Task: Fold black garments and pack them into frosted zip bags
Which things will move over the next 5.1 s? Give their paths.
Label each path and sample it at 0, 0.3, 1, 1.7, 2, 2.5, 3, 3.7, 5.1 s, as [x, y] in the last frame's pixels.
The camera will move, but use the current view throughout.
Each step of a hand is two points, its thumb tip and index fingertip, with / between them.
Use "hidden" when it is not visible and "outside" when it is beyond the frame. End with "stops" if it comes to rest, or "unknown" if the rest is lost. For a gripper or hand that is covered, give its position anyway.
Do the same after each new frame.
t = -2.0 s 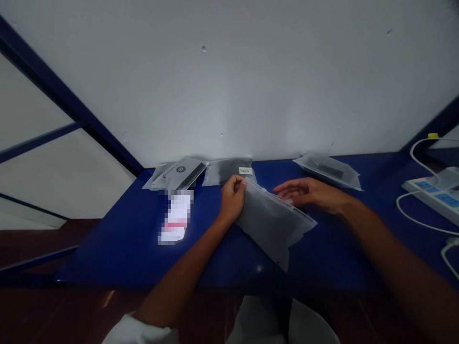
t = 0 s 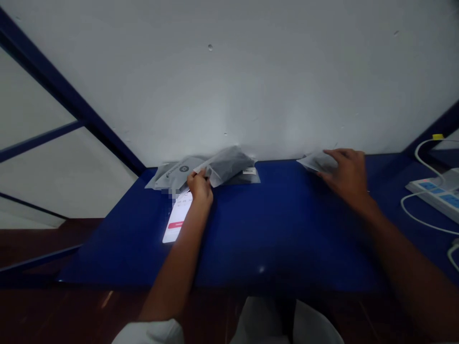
frosted zip bag with dark garment inside: [228, 165] [240, 163] stops
frosted zip bag with white label: [320, 162] [310, 167] [283, 180] [265, 189] [237, 200] [235, 200] [271, 187] [278, 184] [269, 184]
left hand: [208, 166]/[201, 165] [245, 194]/[230, 157] [227, 171]/[225, 167] [280, 201]/[286, 201] [288, 204]/[291, 201] [283, 201]/[281, 199] [260, 192]/[257, 197] [245, 187]/[244, 188] [259, 194]/[259, 194]

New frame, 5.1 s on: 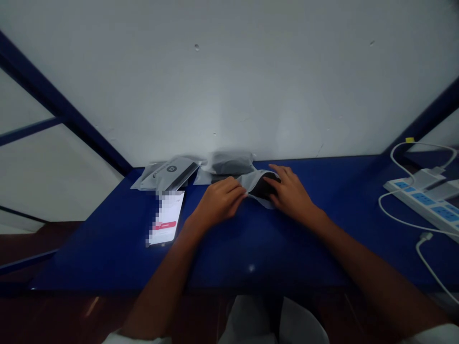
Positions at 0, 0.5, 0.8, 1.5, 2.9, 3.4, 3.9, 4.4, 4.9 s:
frosted zip bag with white label: [256, 184] [259, 181] [260, 184] [250, 186] [275, 187] stops
black garment: [264, 188] [266, 188] [271, 189] [293, 194] [270, 240] [265, 240] [266, 240] [270, 233] [270, 232]
left hand: [245, 195]/[246, 194] [249, 196]/[249, 195] [247, 194]/[247, 193] [252, 202]/[249, 203] [232, 219]/[249, 228] [220, 218]/[240, 229] [221, 216]/[239, 228] [214, 212]/[232, 221] [212, 213]/[232, 222]
right hand: [270, 193]/[263, 178] [273, 189]/[260, 182] [283, 189]/[267, 181] [304, 177]/[297, 177] [282, 220]/[280, 209] [280, 221]/[265, 199] [299, 220]/[278, 222] [333, 207]/[321, 214] [332, 207]/[320, 212]

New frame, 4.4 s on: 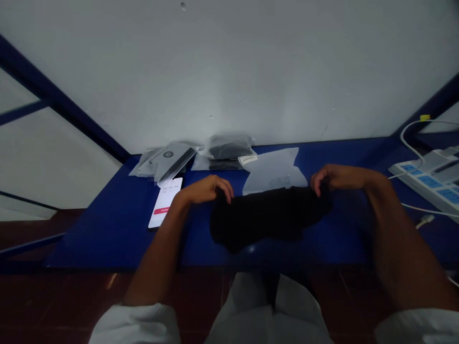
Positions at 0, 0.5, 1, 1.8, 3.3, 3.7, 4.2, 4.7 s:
black garment: [268, 217] [267, 216] [257, 219] [252, 222] [275, 215] [271, 212] [272, 212] [320, 154]
left hand: [211, 198]/[229, 206] [209, 198]/[230, 206] [212, 199]/[230, 206] [226, 201]/[234, 206] [266, 219]/[246, 201] [260, 199]/[252, 188] [262, 200]/[259, 190] [265, 198]/[266, 187]
right hand: [333, 190]/[320, 198] [331, 191]/[319, 196] [280, 190]/[272, 186] [254, 204]/[245, 177] [268, 206]/[262, 179] [270, 204]/[275, 192] [271, 208]/[279, 197] [326, 149]/[330, 139]

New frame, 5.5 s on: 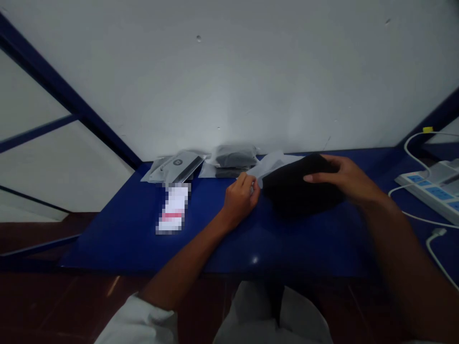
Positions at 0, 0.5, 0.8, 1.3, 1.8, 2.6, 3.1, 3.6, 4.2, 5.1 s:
frosted zip bag with white label: [268, 167] [262, 166] [257, 172] [255, 173] [259, 174] [253, 151] [278, 174] [294, 163] [298, 165] [262, 180]
black garment: [303, 184] [288, 183] [282, 192] [276, 190] [281, 191] [271, 192] [285, 174] [295, 159] [301, 160] hidden
left hand: [255, 182]/[256, 185] [256, 183]/[258, 186] [258, 191]/[260, 190] [257, 189]/[259, 191] [270, 202]/[272, 203] [266, 197]/[264, 188] [279, 211]/[280, 213] [279, 196]/[266, 192] [289, 201]/[287, 211] [269, 191]/[263, 204]
right hand: [303, 176]/[304, 167] [288, 171]/[292, 168] [278, 181]/[277, 178] [273, 181]/[272, 170] [277, 176]/[277, 171] [275, 204]/[276, 177] unknown

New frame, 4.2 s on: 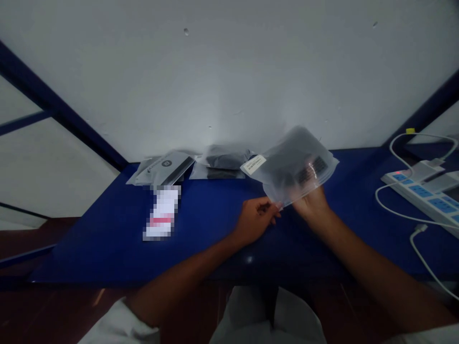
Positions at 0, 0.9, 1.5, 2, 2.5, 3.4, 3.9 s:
frosted zip bag with white label: [291, 167] [252, 183] [254, 183] [248, 176] [247, 177] [248, 185] [253, 184]
left hand: [283, 203]/[280, 213] [262, 194]/[256, 207] [264, 191]/[256, 208] [230, 171]/[219, 188] [229, 174]/[229, 187] [216, 177]/[210, 178] [236, 184]/[244, 178]
right hand: [306, 157]/[288, 159] [267, 202]/[261, 197] [265, 200]/[269, 208] [286, 176]/[288, 179] [285, 179]/[285, 180] [280, 188]/[278, 190] [287, 177]/[292, 179]

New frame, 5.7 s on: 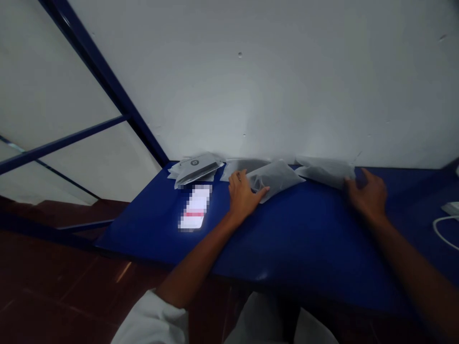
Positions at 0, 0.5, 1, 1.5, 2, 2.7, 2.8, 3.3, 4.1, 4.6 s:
frosted zip bag with dark garment inside: [273, 179] [274, 181] [295, 184] [291, 189] [282, 192] [263, 189] [263, 189] [262, 188] [290, 187] [294, 186]
left hand: [268, 187]/[249, 170] [270, 193]/[250, 173] [265, 196]/[274, 182] [275, 195]/[274, 181] [282, 196]/[286, 194] [286, 200]/[284, 203] [286, 200]/[283, 204] [290, 207]/[289, 206] [270, 188]/[270, 192] [275, 193]/[271, 190]
right hand: [344, 177]/[351, 172] [311, 184]/[317, 168] [315, 184]/[320, 166] [316, 189]/[318, 182] [304, 200]/[303, 197] [300, 203]/[297, 204] [300, 203]/[297, 205] [297, 206]/[296, 209] [319, 193]/[324, 197] [323, 186]/[321, 182]

